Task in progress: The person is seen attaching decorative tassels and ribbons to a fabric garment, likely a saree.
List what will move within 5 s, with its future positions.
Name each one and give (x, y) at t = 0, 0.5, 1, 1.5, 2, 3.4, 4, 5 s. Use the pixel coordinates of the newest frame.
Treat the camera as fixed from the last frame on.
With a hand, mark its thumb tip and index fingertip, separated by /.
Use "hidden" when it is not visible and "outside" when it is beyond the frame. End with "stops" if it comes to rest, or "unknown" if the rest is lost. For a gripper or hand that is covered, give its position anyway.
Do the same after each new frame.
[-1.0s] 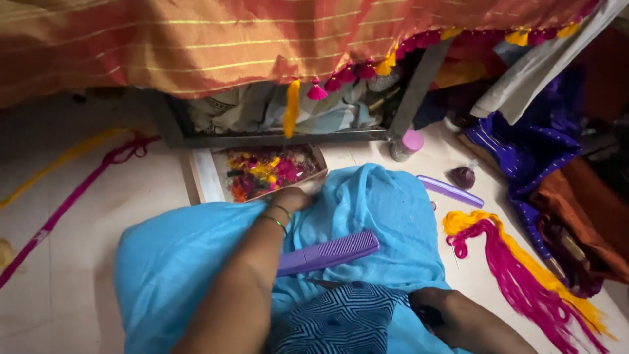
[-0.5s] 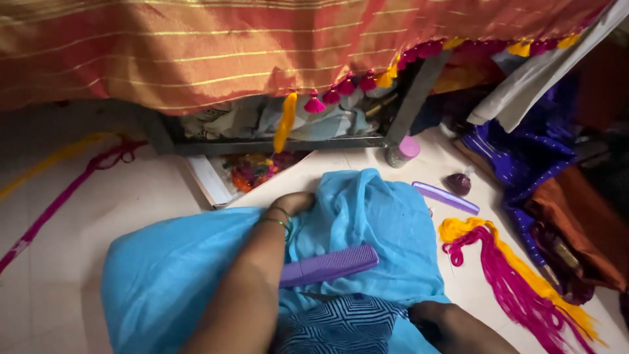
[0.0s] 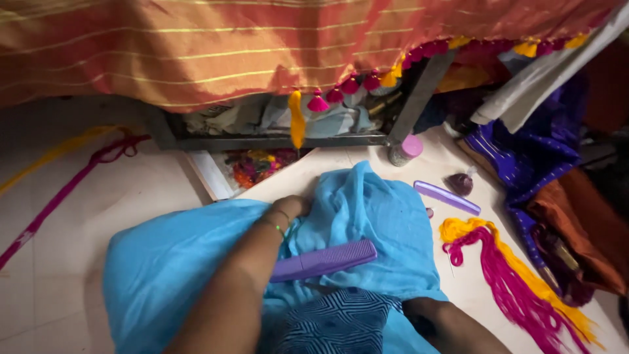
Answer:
cardboard box of thread scraps: (263, 167) (285, 180) (289, 164) stops
large purple comb: (323, 261) (323, 261) (323, 261) (323, 261) (323, 261) (394, 134) (329, 254) (312, 249)
long yellow tassel: (297, 119) (297, 119) (303, 134) (313, 138) (321, 143) (321, 134) (323, 154) (327, 158)
black-handled scissors: (415, 320) (407, 299) (374, 260) stops
left hand: (313, 205)/(311, 202) (307, 207)/(300, 203) (313, 100)/(317, 96) (251, 112)/(246, 92) (325, 112)/(323, 111) (328, 108)/(336, 127) (328, 124)/(331, 138) (328, 119)/(329, 142)
right hand: (413, 315)/(399, 296) (427, 310)/(401, 290) (352, 130)/(343, 112) (325, 110)/(317, 119) (333, 134)/(321, 146) (381, 142)/(362, 131) (345, 257)/(325, 240) (339, 142)/(321, 157)

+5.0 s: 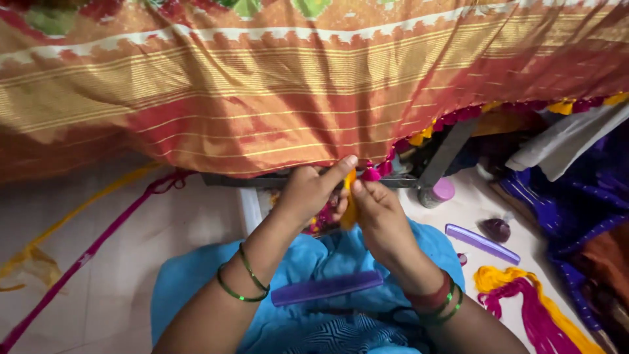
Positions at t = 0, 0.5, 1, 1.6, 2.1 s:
long yellow tassel: (349, 197) (367, 198) (361, 192) (344, 191) (341, 184)
left hand: (350, 160)/(351, 181) (343, 181)/(352, 178) (339, 180)/(344, 171) (339, 177)/(353, 176) (335, 186)/(339, 179)
right hand: (361, 182)/(343, 195) (381, 197)/(364, 218) (373, 200)/(360, 212) (343, 220)/(347, 222) (351, 158)/(336, 159)

